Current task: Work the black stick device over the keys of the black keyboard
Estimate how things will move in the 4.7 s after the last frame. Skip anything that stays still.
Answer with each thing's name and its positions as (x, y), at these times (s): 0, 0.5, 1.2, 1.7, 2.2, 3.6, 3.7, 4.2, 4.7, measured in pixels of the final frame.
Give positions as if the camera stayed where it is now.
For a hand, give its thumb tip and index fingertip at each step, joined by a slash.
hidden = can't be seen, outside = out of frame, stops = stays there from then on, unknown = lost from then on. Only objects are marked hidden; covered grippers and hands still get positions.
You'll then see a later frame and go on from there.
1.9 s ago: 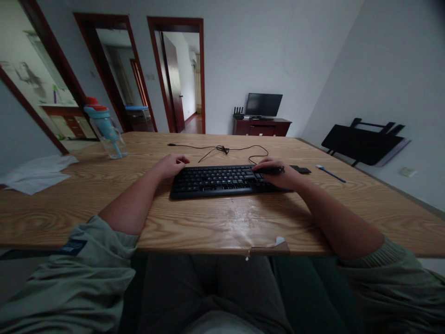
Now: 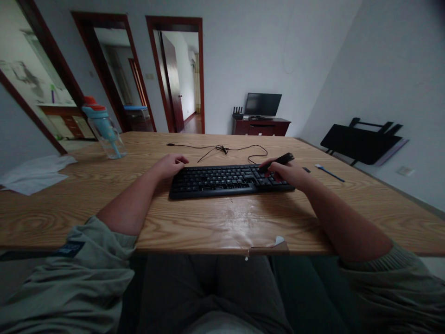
black stick device: (278, 162) (278, 163) (277, 164) (278, 163) (277, 165) (272, 168) (271, 169) (280, 171) (281, 165)
right hand: (268, 169)/(261, 168) (269, 170)/(261, 170) (267, 171)/(260, 172) (267, 170)/(257, 167) (266, 172)/(258, 170) (258, 173)/(255, 170) (258, 174)/(256, 171) (264, 180)/(258, 176) (262, 173)/(259, 172)

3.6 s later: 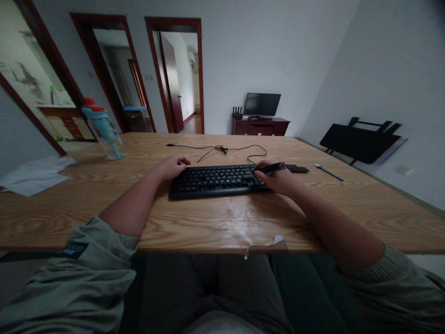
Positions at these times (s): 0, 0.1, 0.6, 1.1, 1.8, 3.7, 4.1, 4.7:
black stick device: (270, 168) (270, 169) (279, 171) (280, 165) (277, 164) hidden hidden (273, 158)
left hand: (185, 167)/(190, 166) (185, 167)/(190, 166) (185, 167)/(190, 166) (186, 168)/(191, 166) (186, 168)/(191, 166) (252, 177)/(250, 180) (202, 160)/(203, 161) (192, 160)/(194, 160)
right hand: (257, 173)/(254, 170) (257, 174)/(255, 171) (263, 180)/(257, 176) (261, 173)/(258, 172) (257, 168)/(256, 169) unknown

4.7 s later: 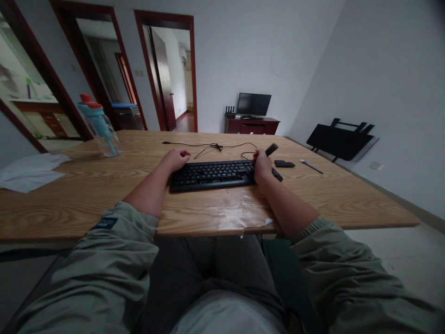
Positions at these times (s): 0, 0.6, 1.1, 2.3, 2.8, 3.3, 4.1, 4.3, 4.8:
black stick device: (264, 155) (274, 156) (269, 163) (269, 161) (265, 165) (268, 163) stops
right hand: (259, 152)/(257, 157) (259, 156)/(259, 160) (255, 166)/(257, 167) (253, 165)/(255, 166) (250, 170)/(253, 169) (252, 169)/(255, 170) (251, 166)/(253, 167) stops

